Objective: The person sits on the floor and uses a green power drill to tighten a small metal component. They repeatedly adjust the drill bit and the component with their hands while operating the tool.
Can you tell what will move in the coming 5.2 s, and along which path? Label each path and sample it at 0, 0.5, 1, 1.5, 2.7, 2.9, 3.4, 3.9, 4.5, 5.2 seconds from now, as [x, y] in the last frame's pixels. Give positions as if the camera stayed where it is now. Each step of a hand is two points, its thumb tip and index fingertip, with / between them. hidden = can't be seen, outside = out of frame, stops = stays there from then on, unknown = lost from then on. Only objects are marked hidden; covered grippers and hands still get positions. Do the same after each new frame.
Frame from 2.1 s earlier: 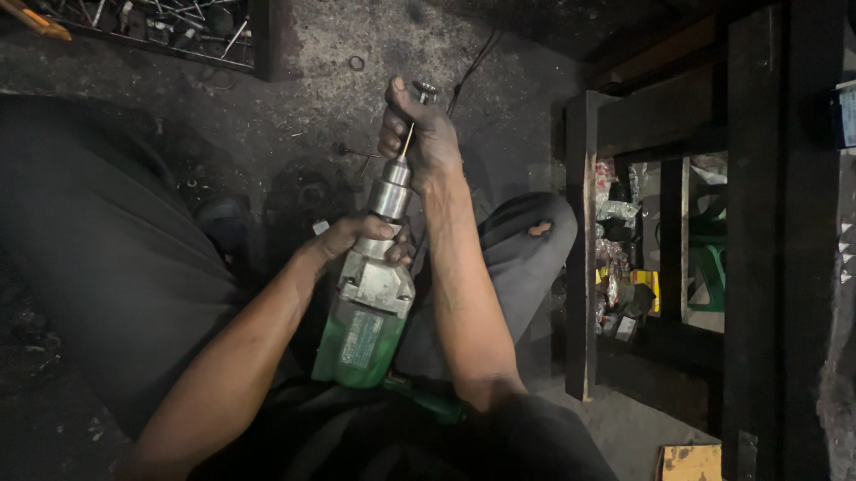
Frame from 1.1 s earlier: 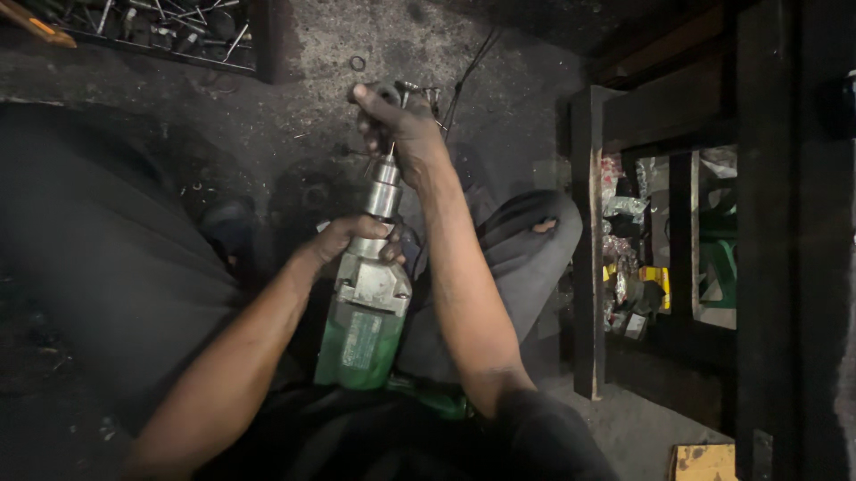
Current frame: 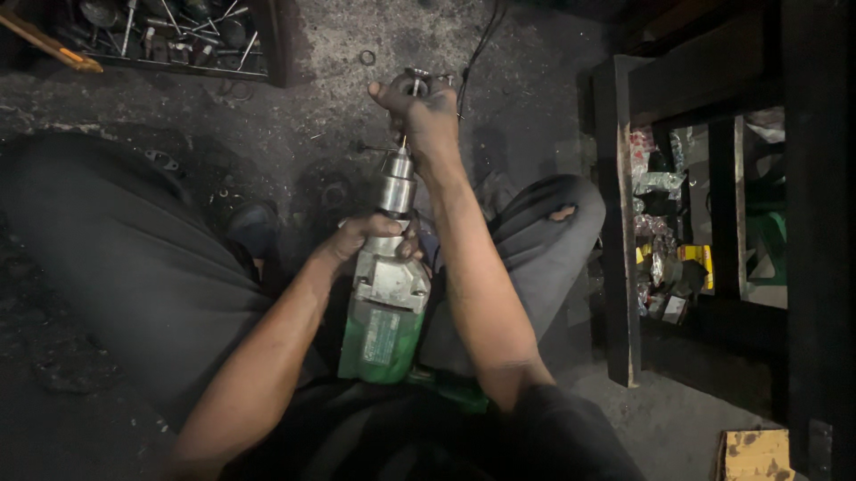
steel engine valve: [411, 110] [413, 107] [421, 110] [423, 111] [425, 108] [425, 111] [424, 108] [424, 109] [431, 110] [433, 113]
dark gray abrasive piece: hidden hidden hidden hidden [419, 88] [422, 90] [427, 108] [426, 97] [427, 91] hidden
right hand: [374, 88]/[396, 98] [375, 80]/[393, 91] [392, 78]/[411, 98] [401, 76]/[409, 95] [391, 85]/[409, 86] [394, 87]/[413, 84] [387, 108]/[406, 102] [387, 102]/[404, 98] [399, 94]/[409, 97] [410, 86]/[420, 93]

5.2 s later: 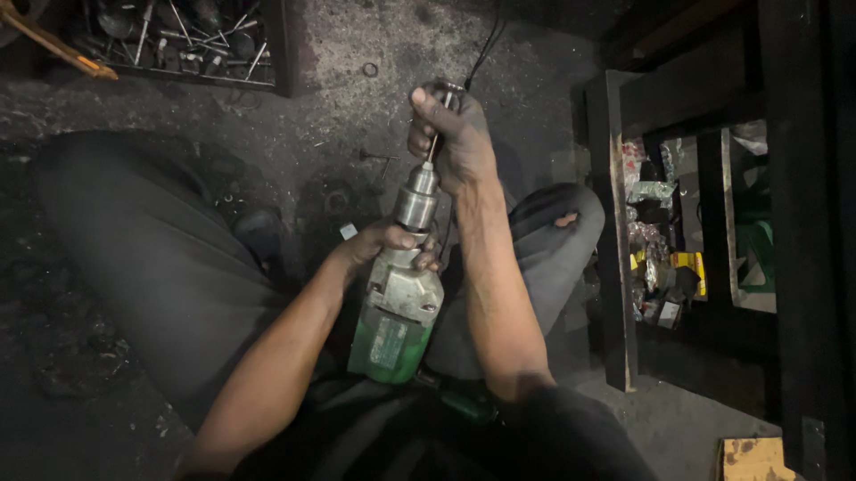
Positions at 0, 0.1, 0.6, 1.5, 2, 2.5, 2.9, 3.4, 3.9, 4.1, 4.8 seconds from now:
green and silver power drill: [404, 294] [403, 293] [403, 291] [399, 289] [400, 297] [422, 340] [437, 374] [433, 377] [431, 384] [429, 383] [419, 374]
steel engine valve: [440, 123] [440, 120] [442, 119] [429, 117] [429, 120] [466, 173] [466, 256] [460, 294] [453, 302] [454, 292] [448, 288]
dark gray abrasive piece: hidden hidden hidden hidden hidden [517, 57] [535, 204] [476, 260] [458, 279] [451, 265] [444, 244]
left hand: [409, 245]/[432, 245] [409, 243]/[431, 243] [411, 241]/[431, 242] [406, 236]/[424, 241] [406, 247]/[426, 250] [422, 318]/[451, 301] [432, 396]/[459, 372] [426, 386]/[453, 360] [434, 391]/[461, 360] [434, 390]/[458, 359] [421, 368]/[447, 343]
right hand: [417, 97]/[427, 104] [419, 93]/[427, 101] [414, 86]/[424, 103] [404, 79]/[412, 100] [434, 89]/[419, 98] [525, 61]/[500, 20] [419, 333]/[544, 139] [395, 261]/[478, 248] [393, 240]/[475, 237] [388, 231]/[437, 248] [395, 230]/[448, 213]

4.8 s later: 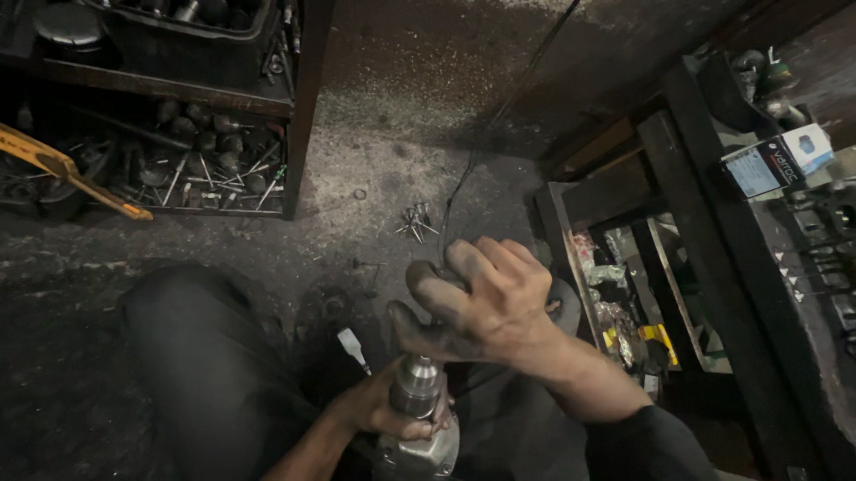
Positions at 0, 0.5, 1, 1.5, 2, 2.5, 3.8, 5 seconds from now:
steel engine valve: [439, 349] [436, 348] [434, 339] [427, 336] [426, 337] [419, 330] [419, 330] [422, 319]
dark gray abrasive piece: [440, 307] [435, 302] [440, 307] [432, 308] [433, 303] [426, 301] [426, 297] [426, 289]
left hand: [420, 434]/[439, 410] [429, 457]/[438, 432] [429, 449]/[440, 421] [420, 447]/[434, 423] [419, 448]/[432, 425] [416, 442]/[428, 423] [419, 444]/[431, 423] [416, 436]/[431, 417]
right hand: [398, 308]/[437, 291] [384, 324]/[431, 291] [385, 317]/[442, 289] [378, 297]/[456, 264] [380, 307]/[473, 266] [370, 307]/[473, 266] [373, 306]/[470, 264] [366, 293]/[415, 260]

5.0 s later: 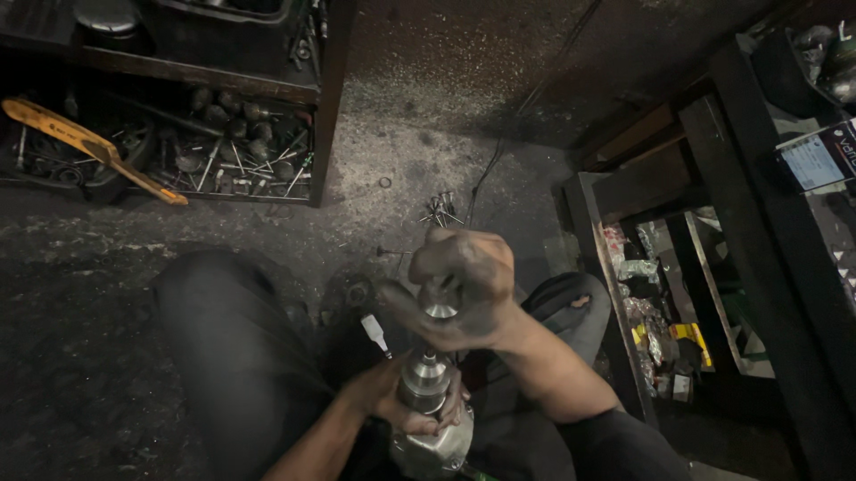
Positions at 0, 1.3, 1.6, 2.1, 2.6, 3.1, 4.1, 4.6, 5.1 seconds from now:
green and silver power drill: [432, 432] [433, 439] [432, 436] [428, 436] [428, 438] [429, 440] [427, 429] [411, 375] [414, 338]
steel engine valve: [437, 317] [430, 331] [429, 326] [424, 318] [429, 326] [429, 334] [414, 305] [330, 270] [323, 259]
dark gray abrasive piece: [443, 289] [440, 304] [438, 298] [480, 276] [440, 296] [443, 305] [518, 180] hidden hidden
left hand: [428, 433]/[443, 415] [426, 440]/[442, 419] [427, 438]/[443, 416] [421, 439]/[445, 403] [422, 442]/[438, 422] [423, 443]/[439, 424] [419, 424]/[433, 404] [392, 376]/[395, 364] [391, 337]/[392, 332]
right hand: [380, 288]/[433, 260] [373, 337]/[429, 283] [367, 332]/[474, 268] [395, 348]/[518, 250] [372, 327]/[425, 264] [369, 330]/[442, 277] [487, 186]/[498, 177] [399, 290]/[395, 281] [447, 279]/[450, 280]

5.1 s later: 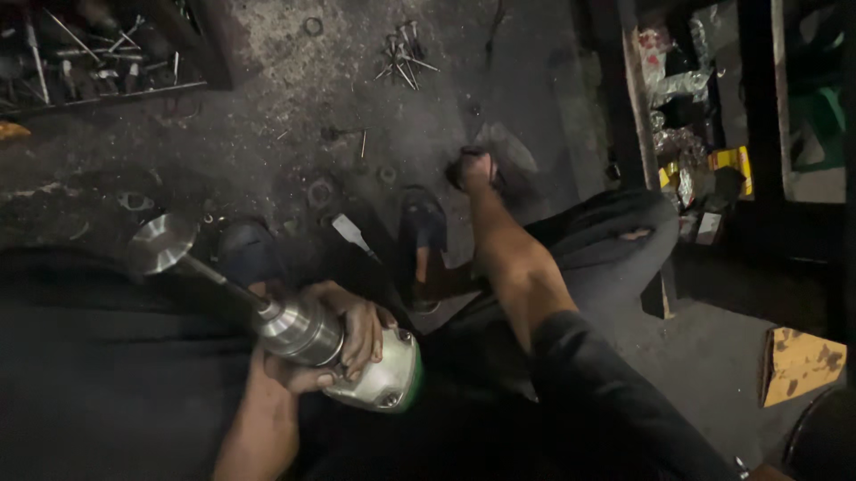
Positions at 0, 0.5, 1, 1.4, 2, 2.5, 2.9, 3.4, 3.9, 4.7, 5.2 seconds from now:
green and silver power drill: [372, 367] [378, 330] [388, 314] [382, 325] [367, 377] [381, 413] [383, 400] [396, 398] [395, 392] [392, 373] [391, 374]
steel engine valve: [201, 269] [186, 248] [170, 233] [132, 297] [155, 254] [328, 216] [349, 197] [378, 203] [372, 200] [377, 192] [378, 190]
small green sandpaper piece: hidden hidden hidden hidden hidden [348, 108] [391, 151] [394, 180] [393, 212] [375, 186] [382, 187]
gray rag: [503, 155] [486, 138] [507, 134] [507, 134] [507, 134] hidden hidden hidden hidden hidden hidden
left hand: [330, 386]/[342, 354] [335, 348]/[343, 312] [329, 345]/[349, 305] [331, 351]/[347, 302] [314, 386]/[327, 352] [362, 384]/[379, 353] [375, 358]/[392, 338] [393, 351]/[406, 337] [391, 345]/[405, 329] [389, 320]/[405, 315] [389, 323]/[405, 316]
right hand: [460, 153]/[466, 153] [521, 143]/[522, 150] [420, 139]/[420, 138] [345, 168]/[347, 168] [286, 154]/[279, 146] [334, 126]/[311, 107] [391, 158]/[381, 134] [385, 180]/[364, 169] [438, 215]/[385, 198] [400, 183]/[371, 169] [391, 164]/[373, 164]

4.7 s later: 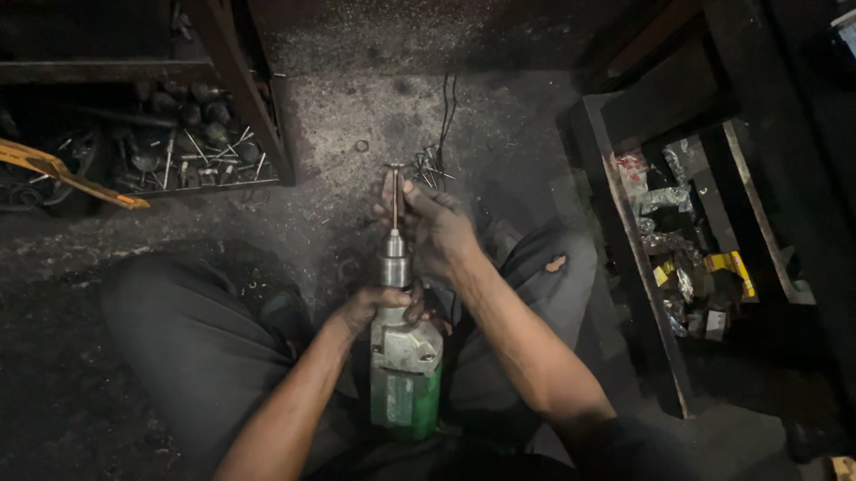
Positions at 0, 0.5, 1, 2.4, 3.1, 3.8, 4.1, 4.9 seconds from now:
right hand: [411, 185]/[392, 181] [405, 171]/[393, 175] [400, 170]/[395, 182] [390, 177]/[381, 194] [397, 165]/[380, 170] [381, 168]/[379, 178] [386, 170]/[379, 176] [402, 191]/[386, 203]

